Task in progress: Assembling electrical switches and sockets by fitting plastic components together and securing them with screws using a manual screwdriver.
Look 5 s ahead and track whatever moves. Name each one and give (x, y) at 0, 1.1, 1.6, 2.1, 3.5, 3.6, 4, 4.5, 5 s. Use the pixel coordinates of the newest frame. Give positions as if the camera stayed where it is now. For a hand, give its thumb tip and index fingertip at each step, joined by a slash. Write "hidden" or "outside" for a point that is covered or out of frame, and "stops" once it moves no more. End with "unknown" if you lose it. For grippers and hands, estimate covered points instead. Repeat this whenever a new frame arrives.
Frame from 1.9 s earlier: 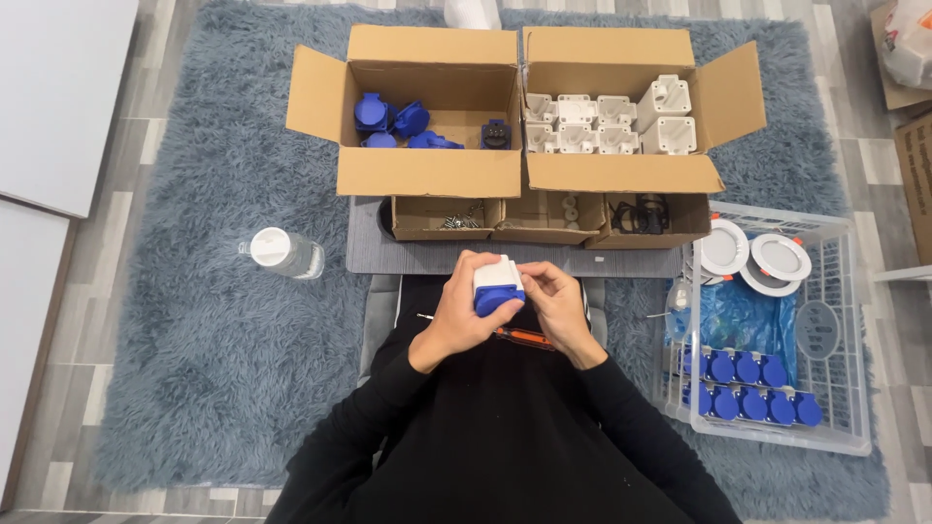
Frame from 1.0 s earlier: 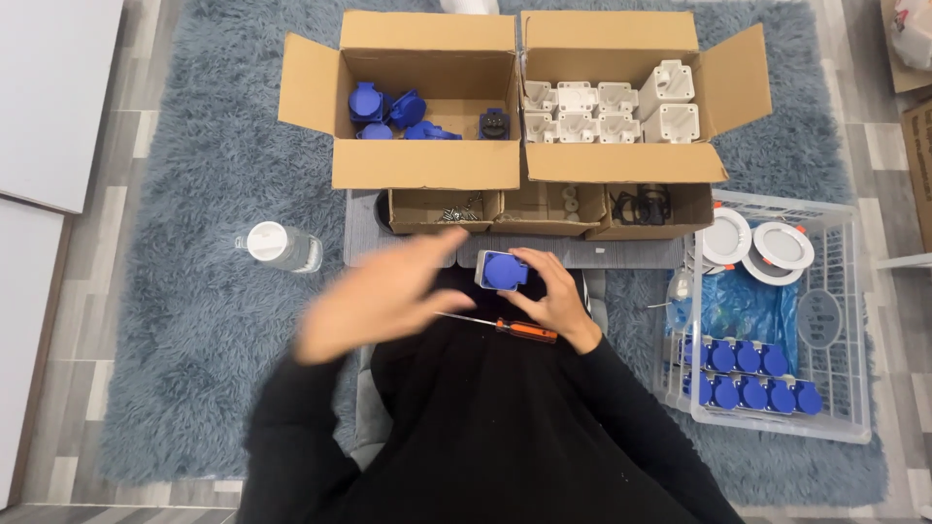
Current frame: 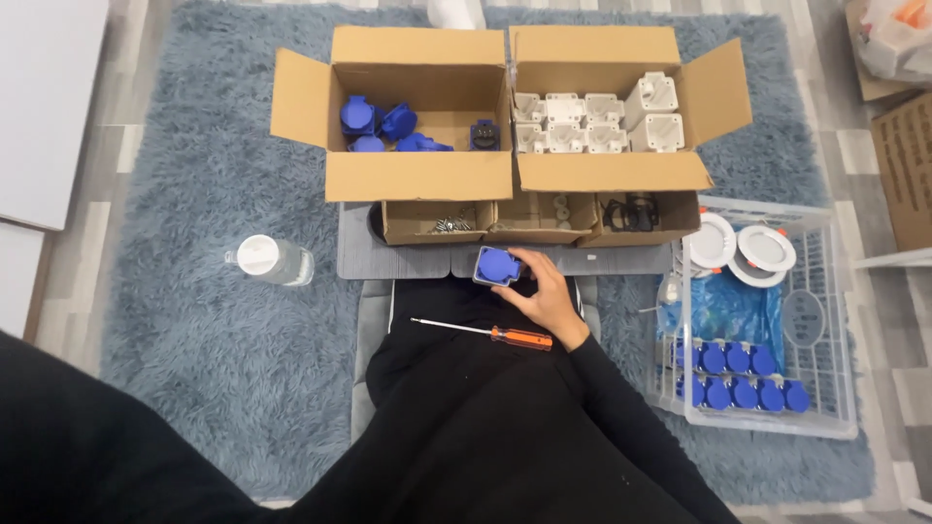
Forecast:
orange-handled screwdriver: (495, 333) (495, 333) (494, 325) (517, 329) (553, 214) (563, 212) (576, 218) stops
small metal screw: hidden hidden hidden hidden hidden (476, 203) (471, 210) (463, 214) (456, 216)
left hand: (55, 238)/(88, 204) (98, 312)/(102, 305) (122, 421)/(114, 427) (369, 352)/(372, 353) (472, 270)/(473, 264) (467, 251)/(466, 244) (469, 220)/(466, 207) (457, 213)/(463, 208) (457, 215)/(461, 201)
right hand: (497, 286)/(512, 248) (494, 282)/(510, 244) (511, 332)/(511, 319) (541, 343)/(535, 326) (565, 220)/(589, 201) (586, 220)/(614, 200) (610, 221)/(635, 205) (610, 224)/(638, 208) (615, 223)/(643, 208)

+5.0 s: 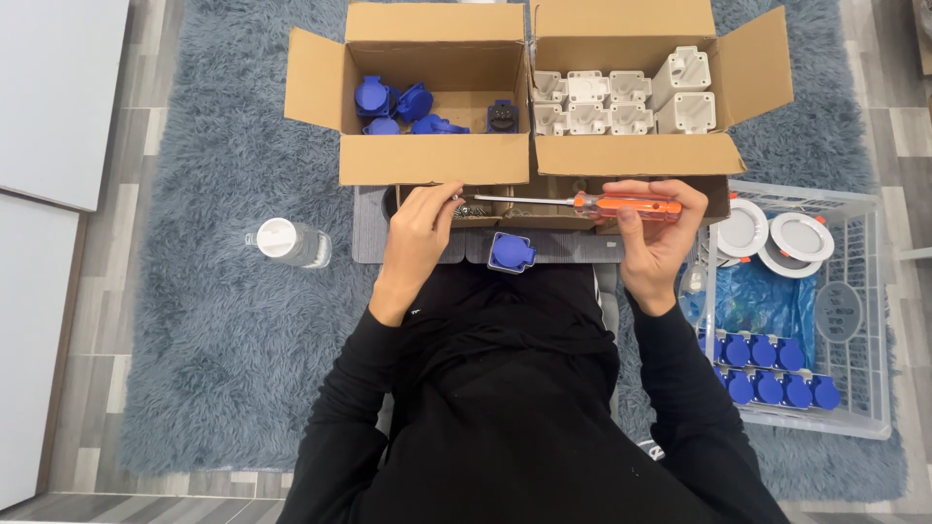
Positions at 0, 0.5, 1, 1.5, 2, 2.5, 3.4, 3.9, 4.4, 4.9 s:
orange-handled screwdriver: (584, 202) (583, 209) (585, 216) (591, 220) (598, 224) (606, 210) (561, 189) (547, 192) (538, 202) (537, 203)
small metal screw: (459, 198) (462, 203) (471, 208) (470, 219) (473, 229) (486, 236) (521, 229) hidden hidden hidden
left hand: (460, 197)/(464, 182) (461, 205)/(463, 195) (466, 208)/(469, 206) (469, 224)/(465, 217) (470, 234)/(466, 219) (492, 253)/(484, 236) (518, 266)/(511, 237) stops
right hand: (624, 203)/(655, 185) (623, 211)/(654, 192) (628, 217)/(659, 197) (637, 224)/(669, 204) (645, 229)/(679, 204) (636, 212)/(694, 157) (573, 197)/(589, 133) (525, 188)/(539, 131) (545, 208)/(522, 163) (520, 212)/(513, 149)

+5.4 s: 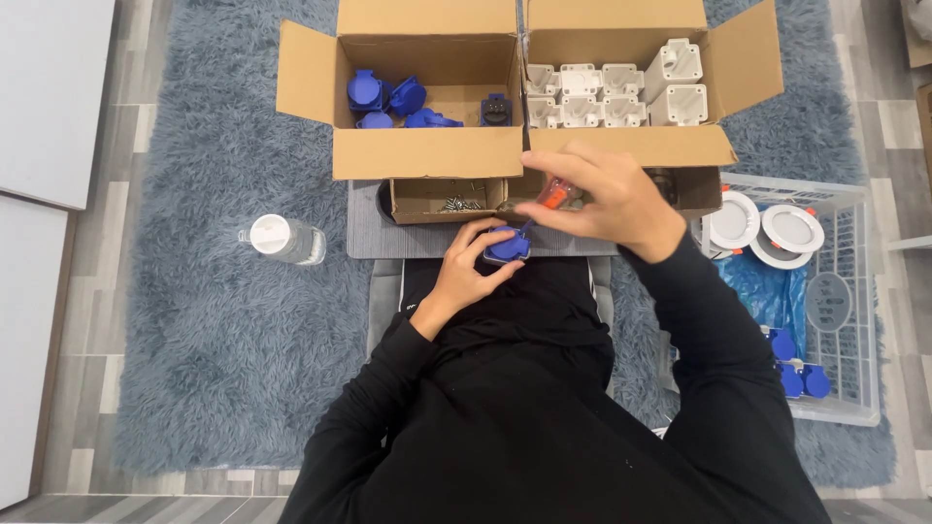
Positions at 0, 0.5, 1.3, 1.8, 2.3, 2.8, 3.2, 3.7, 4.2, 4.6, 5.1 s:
orange-handled screwdriver: (548, 202) (542, 215) (552, 217) (525, 192) (520, 188) (590, 203) (593, 222) (599, 229) (611, 199) (578, 194) (548, 192)
small metal screw: hidden hidden hidden hidden hidden (472, 203) (470, 228) (478, 242) (517, 232) (518, 229) hidden
left hand: (522, 263)/(514, 233) (521, 263)/(514, 233) (524, 266)/(515, 236) (513, 267)/(518, 236) (524, 264)/(498, 239) (474, 227)/(455, 204) (471, 230)/(473, 220) (480, 244)/(478, 235) (512, 271)/(497, 225) stops
right hand: (524, 204)/(525, 157) (558, 217)/(522, 169) (562, 217)/(555, 166) (537, 199)/(555, 176) (531, 195)/(548, 175) (634, 204)/(664, 185) (643, 219)/(671, 199) (646, 225)/(679, 196) (646, 190)/(700, 139) (597, 188)/(630, 130) (553, 199)/(555, 143)

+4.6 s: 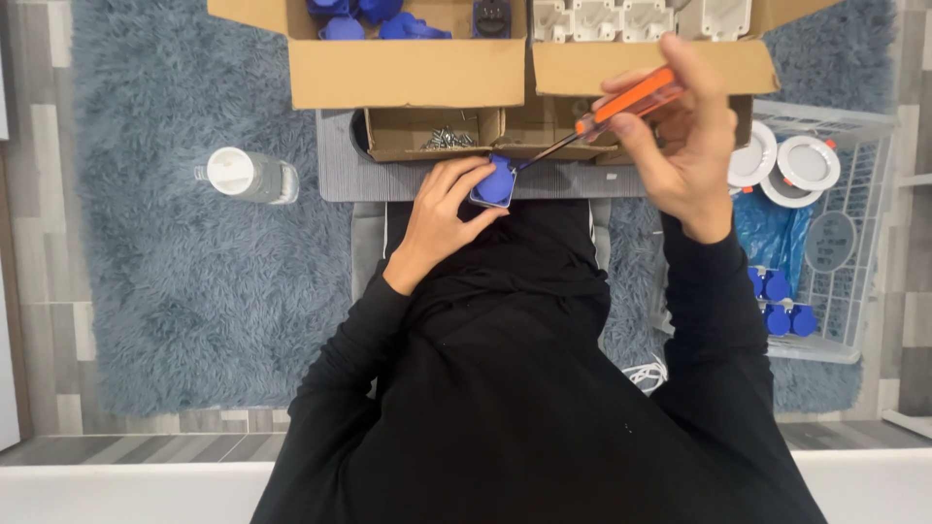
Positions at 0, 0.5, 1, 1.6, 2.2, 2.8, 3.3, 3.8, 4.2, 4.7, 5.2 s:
orange-handled screwdriver: (590, 127) (553, 125) (547, 124) (544, 125) (541, 123) (547, 133) (542, 137) (539, 132) (543, 128) (544, 135) (535, 136)
right hand: (613, 118)/(666, 41) (558, 133)/(566, 58) (538, 133)/(529, 54) (499, 121)/(517, 52) (522, 133)/(514, 74) (553, 141)/(520, 74) (506, 145)/(517, 67) (528, 141)/(511, 82) (536, 134)/(507, 59) (508, 130)/(515, 61) (532, 145)/(510, 85)

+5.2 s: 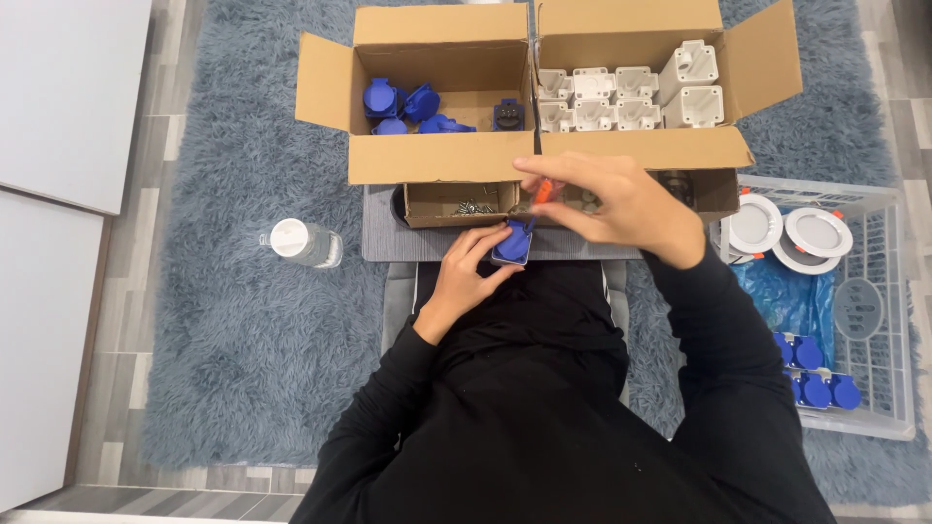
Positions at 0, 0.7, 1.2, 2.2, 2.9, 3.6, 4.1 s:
orange-handled screwdriver: (540, 196) (545, 192) (546, 191) (532, 184) (527, 187) (579, 185) (593, 183)
left hand: (523, 264)/(512, 229) (524, 265)/(513, 229) (524, 264)/(514, 228) (522, 268)/(515, 234) (526, 257)/(490, 230) (476, 207)/(476, 191) (468, 205)/(464, 201)
right hand: (539, 205)/(518, 159) (539, 200)/(521, 155) (541, 198)/(525, 143) (535, 186)/(552, 153) (527, 189)/(542, 154) (626, 175)/(660, 144) (653, 170)/(685, 141)

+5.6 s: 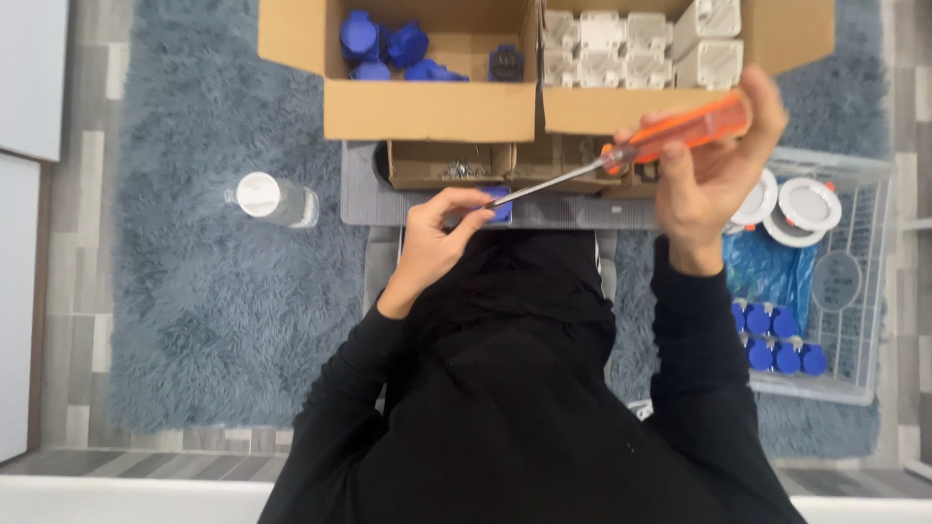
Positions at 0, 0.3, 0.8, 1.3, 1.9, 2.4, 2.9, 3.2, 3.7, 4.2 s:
orange-handled screwdriver: (617, 157) (608, 143) (561, 128) (546, 138) (546, 141) (539, 145) (542, 146) (542, 148) (539, 137) (542, 147)
small metal screw: (489, 205) (521, 195) (510, 184) hidden hidden hidden hidden hidden hidden hidden
right hand: (663, 143)/(745, 79) (635, 122)/(697, 68) (565, 124)/(598, 62) (554, 144)/(558, 76) (503, 146)/(539, 72) (545, 164)/(530, 97) (530, 157)/(525, 91) (545, 167)/(529, 97) (538, 146)/(528, 73) (513, 148)/(520, 87)

